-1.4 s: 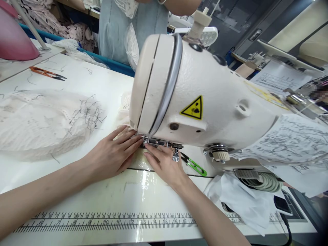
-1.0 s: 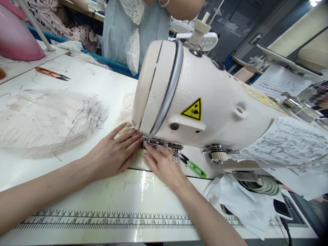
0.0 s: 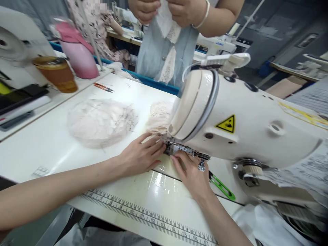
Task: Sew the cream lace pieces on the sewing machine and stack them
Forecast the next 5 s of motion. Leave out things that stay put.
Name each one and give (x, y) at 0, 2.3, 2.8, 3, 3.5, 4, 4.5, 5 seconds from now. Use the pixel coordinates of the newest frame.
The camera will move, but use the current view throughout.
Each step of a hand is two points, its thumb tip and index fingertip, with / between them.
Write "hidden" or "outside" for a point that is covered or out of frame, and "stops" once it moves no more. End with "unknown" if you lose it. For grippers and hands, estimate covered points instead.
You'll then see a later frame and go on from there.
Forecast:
cream lace piece: (101, 122) hidden hidden hidden (157, 182) (157, 176) (159, 173) (155, 171)

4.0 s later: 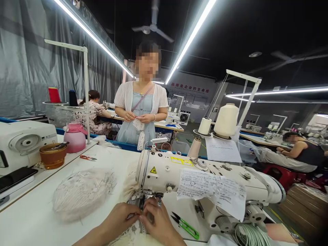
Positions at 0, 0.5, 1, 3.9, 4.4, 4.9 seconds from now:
cream lace piece: (132, 234) (134, 232) (131, 233) hidden hidden (134, 245)
left hand: (139, 216)/(139, 223) (133, 216)/(139, 213) (133, 212)/(138, 211) unknown

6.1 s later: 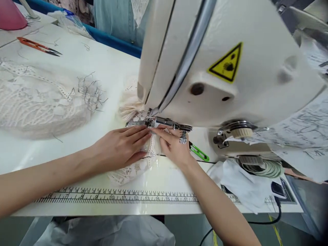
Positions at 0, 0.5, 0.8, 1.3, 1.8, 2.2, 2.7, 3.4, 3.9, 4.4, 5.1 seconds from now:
cream lace piece: (134, 161) (129, 157) (130, 155) (131, 155) (132, 153) (131, 152) (134, 139) (140, 138) (142, 136) (139, 133) (137, 133)
left hand: (146, 151)/(152, 135) (141, 147)/(147, 131) (141, 144)/(147, 129) stops
right hand: (162, 134)/(150, 129) (159, 134)/(147, 129) (159, 134)/(147, 126) (159, 136)/(149, 129) (160, 136)/(150, 127) (160, 136)/(151, 128) (157, 145)/(146, 148) (151, 141)/(147, 142) (151, 146)/(148, 148) (148, 149)/(146, 149) (151, 147)/(145, 146)

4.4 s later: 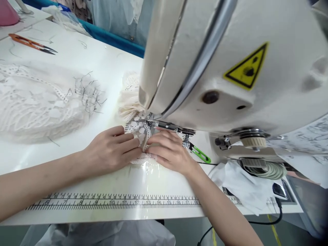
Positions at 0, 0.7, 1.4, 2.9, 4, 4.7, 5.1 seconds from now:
left hand: (138, 148)/(137, 152) (139, 152)/(150, 139) (138, 151)/(151, 140) (129, 139)/(139, 139) (138, 145)/(148, 134) (132, 141)/(147, 136) (126, 140)/(143, 135)
right hand: (150, 152)/(147, 152) (152, 150)/(146, 149) (154, 148)/(146, 147) (146, 145)/(139, 147) (153, 140)/(147, 138) (154, 137)/(147, 137) (150, 139)/(144, 140)

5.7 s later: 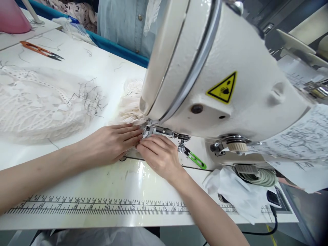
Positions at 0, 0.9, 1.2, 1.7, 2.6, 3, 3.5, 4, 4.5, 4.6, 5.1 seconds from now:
cream lace piece: (135, 133) (136, 133) (137, 131) (137, 129) (135, 127) (134, 125) (133, 122) (133, 122) (132, 121) (133, 120) (132, 118)
left hand: (125, 143)/(144, 140) (133, 146)/(147, 136) (135, 146)/(147, 136) (137, 145)/(148, 136) (136, 144)/(147, 138) stops
right hand: (143, 145)/(138, 150) (149, 144)/(143, 145) (151, 143)/(145, 142) (155, 139)/(151, 138) (149, 143)/(142, 146) (147, 143)/(141, 146) (147, 143)/(141, 145) (151, 141)/(143, 142) (151, 140)/(145, 138) (151, 139)/(146, 138) (151, 137)/(144, 133)

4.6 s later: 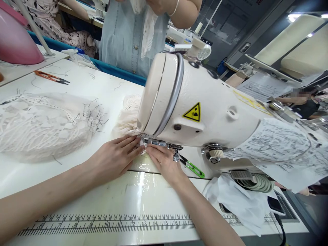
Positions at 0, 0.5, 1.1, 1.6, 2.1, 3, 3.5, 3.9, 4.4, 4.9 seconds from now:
cream lace piece: (46, 125) (46, 125) (46, 125) (46, 125) (46, 125) (46, 125) (46, 125) (46, 125) (123, 192) (118, 184)
right hand: (149, 150)/(145, 150) (149, 148)/(142, 146) (146, 156)/(146, 150) (141, 159)/(142, 148) (139, 158)/(143, 146) (148, 150)/(149, 150) (151, 151)/(152, 148) (150, 150)/(150, 149) (155, 155)/(143, 151) (142, 158)/(141, 149)

